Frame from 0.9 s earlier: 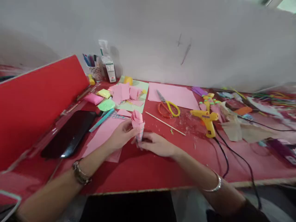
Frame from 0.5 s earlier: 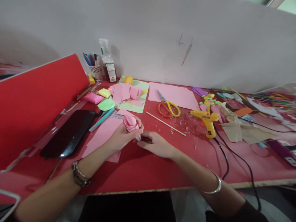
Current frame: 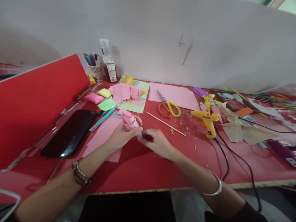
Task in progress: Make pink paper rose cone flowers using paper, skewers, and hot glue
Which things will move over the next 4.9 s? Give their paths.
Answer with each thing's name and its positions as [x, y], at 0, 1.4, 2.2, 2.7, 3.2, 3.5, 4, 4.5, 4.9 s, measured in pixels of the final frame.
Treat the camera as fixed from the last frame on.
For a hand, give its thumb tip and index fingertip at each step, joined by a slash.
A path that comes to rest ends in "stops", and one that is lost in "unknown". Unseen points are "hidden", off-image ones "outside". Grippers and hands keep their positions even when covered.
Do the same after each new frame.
pink paper rose cone: [131, 123] [137, 134] [145, 144] [154, 133] [143, 120] [136, 126] [129, 124] [127, 119] [162, 122]
left hand: [142, 128]/[140, 125] [147, 135]/[147, 135] [150, 144]/[149, 141] [147, 134]/[146, 135] [144, 131]/[141, 135] [145, 130]/[142, 130] [142, 127]/[136, 128] [129, 111]/[129, 116] [135, 122]/[138, 107]
right hand: [138, 139]/[142, 142] [143, 139]/[143, 143] [146, 139]/[146, 145] [145, 134]/[145, 142] [141, 134]/[143, 142] [141, 137]/[141, 143] [135, 141]/[137, 149] [141, 130]/[141, 142] [154, 139]/[148, 148]

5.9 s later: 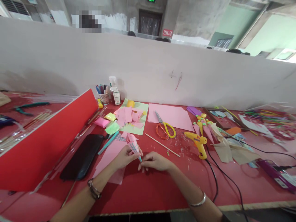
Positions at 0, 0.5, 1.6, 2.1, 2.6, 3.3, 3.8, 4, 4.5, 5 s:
pink paper rose cone: [134, 146] [143, 145] [148, 148] [148, 151] [153, 151] stops
green clay packet: [112, 128] [112, 128] [114, 127] [119, 132] [134, 148] [134, 149] [140, 143] [141, 143] [137, 147] [141, 145]
left hand: [143, 154]/[141, 157] [148, 156]/[145, 156] [117, 131]/[112, 125] [121, 133]/[124, 133] [138, 152]/[133, 163] [136, 156]/[129, 164] [142, 147]/[139, 153] [141, 148]/[139, 155] [138, 155]/[135, 162] [143, 152]/[136, 160]
right hand: [140, 164]/[137, 173] [140, 170]/[137, 176] [146, 149]/[149, 153] [148, 148]/[156, 155] [144, 146]/[142, 148] [145, 145]/[148, 150] [142, 151]/[143, 156] [139, 152]/[142, 158] [135, 160]/[140, 162] [141, 156]/[141, 162]

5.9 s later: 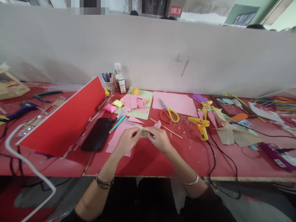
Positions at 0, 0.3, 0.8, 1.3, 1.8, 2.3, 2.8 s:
green clay packet: [143, 133] [134, 130] [136, 134] [139, 139] [137, 142] [138, 143] [127, 133]
left hand: [143, 131]/[137, 139] [143, 132]/[140, 140] [146, 139]/[139, 148] [143, 144]/[143, 135] [134, 140]/[138, 137] [135, 138]/[137, 136] [124, 133]/[123, 130]
right hand: [148, 133]/[142, 132] [142, 136]/[139, 137] [141, 146]/[138, 149] [140, 142]/[137, 142] [137, 148]/[139, 149] [139, 149]/[138, 151] [168, 126]/[162, 127]

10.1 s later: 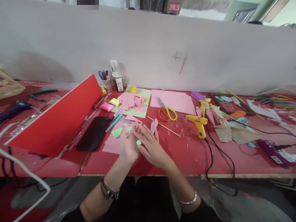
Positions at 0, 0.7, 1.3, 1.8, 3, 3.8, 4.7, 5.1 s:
pink paper rose cone: [154, 126] [155, 124] [152, 125] [147, 126] stops
small green clay ball: [139, 142] [171, 130] [172, 115] [153, 121] [151, 122] stops
left hand: [127, 127]/[139, 122] [159, 127]/[154, 118] [151, 129]/[154, 122] [148, 128]/[148, 123] stops
right hand: [137, 145]/[131, 132] [169, 132]/[166, 125] [170, 117]/[170, 112] [153, 122]/[151, 119] [151, 123]/[149, 120] [152, 122]/[145, 118] [151, 123]/[147, 122] [151, 124]/[148, 124]

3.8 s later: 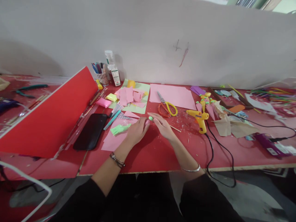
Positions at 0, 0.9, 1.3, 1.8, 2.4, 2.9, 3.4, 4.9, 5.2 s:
small green clay ball: [151, 118] [152, 119] [152, 120] [152, 120] [154, 120] [152, 120] [152, 121] [158, 117] [158, 117]
right hand: [154, 118]/[145, 115] [152, 120]/[148, 119] [152, 121]/[149, 121] [152, 122]/[150, 120] [154, 120]/[151, 115] [152, 123]/[150, 118] [152, 122]/[150, 120] [156, 120]/[154, 114] [157, 119]/[155, 116]

